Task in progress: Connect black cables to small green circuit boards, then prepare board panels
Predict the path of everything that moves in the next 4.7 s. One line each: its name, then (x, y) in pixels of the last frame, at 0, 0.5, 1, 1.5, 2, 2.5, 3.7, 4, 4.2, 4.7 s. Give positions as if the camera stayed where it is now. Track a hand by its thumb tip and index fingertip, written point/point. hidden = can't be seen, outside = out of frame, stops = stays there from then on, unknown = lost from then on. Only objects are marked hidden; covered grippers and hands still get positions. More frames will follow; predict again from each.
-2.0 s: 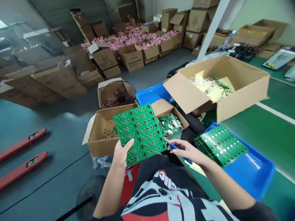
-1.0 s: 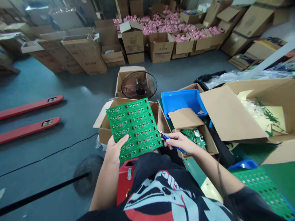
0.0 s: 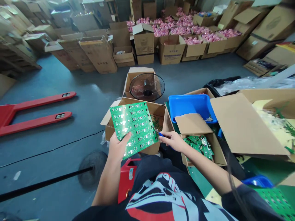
green circuit board panel: (135, 128) (130, 124) (129, 124) (130, 123) (135, 123) (134, 124) (134, 126) (133, 126) (131, 125) (129, 122)
blue-handled cutters: (164, 136) (167, 139) (162, 134) (167, 129) (167, 120) (161, 119) (161, 116) (158, 117) (159, 117) (160, 123)
left hand: (132, 132)/(128, 128) (126, 129)/(122, 123) (126, 127)/(120, 124) (127, 128)/(123, 122) (132, 129)/(129, 121) (132, 128)/(128, 121) (131, 130)/(128, 126) (131, 129)/(128, 126) (129, 128)/(124, 123) (126, 127)/(122, 123)
right hand: (159, 138)/(157, 137) (164, 140)/(162, 145) (158, 136)/(159, 141) (163, 132)/(157, 127) (162, 121)/(157, 119) (157, 119)/(154, 122) (156, 115)/(155, 119) (153, 116)/(150, 115) (155, 117)/(151, 118) (156, 124)/(155, 129)

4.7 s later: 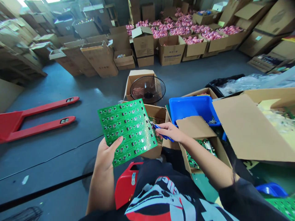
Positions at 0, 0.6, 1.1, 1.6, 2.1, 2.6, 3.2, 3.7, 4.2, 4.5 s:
green circuit board panel: (129, 131) (126, 131) (124, 130) (112, 126) (121, 123) (144, 124) (161, 149) (144, 136) stops
blue-handled cutters: (160, 131) (158, 132) (162, 135) (160, 130) (159, 132) (172, 126) (174, 132) (167, 134) (166, 130) (165, 129)
left hand: (125, 136)/(121, 131) (124, 135)/(120, 131) (121, 135)/(116, 129) (115, 133)/(109, 129) (114, 130)/(115, 128) (138, 148)/(137, 139) (153, 153)/(153, 146) (139, 139)/(137, 136) (137, 139)/(134, 135) (137, 140)/(135, 135)
right hand: (156, 131)/(155, 136) (153, 133)/(148, 132) (157, 136)/(155, 139) (154, 128)/(154, 133) (153, 129)/(151, 128) (164, 126)/(167, 127) (167, 134)/(167, 135) (164, 128)/(158, 130) (161, 126)/(160, 130) (161, 123)/(161, 131)

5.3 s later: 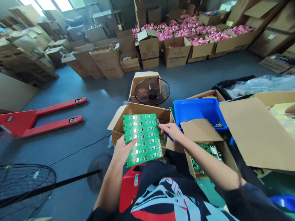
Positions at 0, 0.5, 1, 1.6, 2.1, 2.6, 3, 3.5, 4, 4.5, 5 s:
green circuit board panel: (142, 139) (142, 140) (142, 141) (141, 139) (139, 138) (137, 137) (137, 135) (136, 134) (132, 131) stops
blue-handled cutters: (165, 131) (163, 133) (166, 131) (165, 130) (166, 135) (163, 137) (166, 140) (161, 139) (165, 138) (167, 138) (167, 139)
left hand: (139, 139)/(137, 135) (139, 139)/(136, 136) (136, 141)/(134, 140) (137, 140)/(135, 137) (135, 138)/(132, 135) (135, 137)/(131, 135) (132, 136)/(128, 132) (134, 135)/(130, 133) (128, 133)/(123, 129) stops
right hand: (160, 126)/(163, 134) (157, 128)/(160, 135) (163, 124)/(160, 132) (160, 124)/(159, 133) (160, 129)/(162, 137) (156, 130)/(159, 138) (160, 133)/(161, 142) (154, 133)/(160, 140) (158, 132)/(157, 138) (160, 135)/(159, 141) (162, 135)/(160, 143)

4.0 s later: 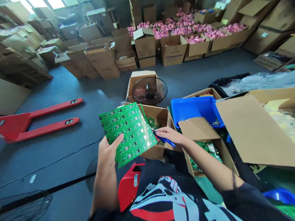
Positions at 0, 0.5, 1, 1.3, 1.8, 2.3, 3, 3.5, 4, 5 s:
green circuit board panel: (129, 133) (130, 133) (130, 133) (131, 133) (128, 132) (127, 131) (122, 129) (122, 129) (127, 126) (135, 120)
blue-handled cutters: (163, 138) (165, 138) (165, 139) (166, 139) (163, 139) (159, 139) (164, 138) (162, 139) (159, 132) (179, 140)
left hand: (125, 135)/(120, 132) (125, 135)/(120, 132) (125, 135)/(120, 132) (124, 136)/(120, 132) (124, 134)/(119, 130) (127, 132)/(122, 131) (120, 132)/(114, 129) (120, 132)/(115, 129) unknown
right hand: (156, 133)/(155, 139) (157, 136)/(157, 142) (159, 136)/(158, 143) (161, 137)/(158, 144) (154, 134)/(159, 142) (151, 134)/(155, 140) (156, 136)/(155, 142) (153, 137)/(160, 143) (151, 129)/(154, 134) (174, 137)/(171, 135)

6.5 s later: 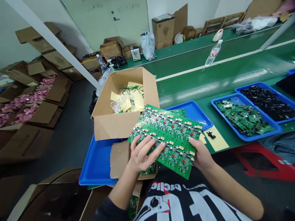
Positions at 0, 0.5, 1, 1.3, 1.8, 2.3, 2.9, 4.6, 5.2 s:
green circuit board panel: (166, 139) (199, 131) (198, 125) (193, 129) (194, 138) (202, 127) (211, 116) (211, 136) (213, 135)
small green circuit board section: hidden hidden hidden hidden hidden hidden hidden (223, 116) (211, 112)
left hand: (156, 146)/(165, 146) (182, 132)/(177, 126) (189, 127)/(183, 124) (185, 132)/(180, 129) (184, 141)/(182, 139) (191, 131)/(186, 128) (185, 119)/(182, 113) (209, 132)/(206, 130) (211, 116)/(206, 117)
right hand: (189, 134)/(176, 128) (207, 125)/(197, 121) (202, 125)/(198, 121) (198, 128)/(194, 125) (198, 136)/(195, 133) (208, 128)/(201, 121) (220, 114)/(211, 110) (230, 111)/(227, 110) (222, 110)/(213, 109)

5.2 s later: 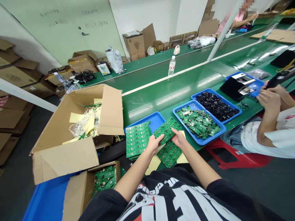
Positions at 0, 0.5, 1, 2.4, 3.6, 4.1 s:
small green circuit board section: (166, 130) (163, 132) (158, 132) (151, 125) (156, 120) (155, 123)
left hand: (164, 134)/(164, 134) (163, 134)/(160, 133) (159, 134)/(158, 131) (148, 123)/(151, 125) (155, 121)/(153, 120) (157, 123)/(155, 122)
right hand: (172, 128)/(168, 126) (166, 130)/(167, 129) (166, 133)/(166, 131) (154, 120)/(153, 122) (157, 124)/(158, 122) (158, 122)/(160, 124)

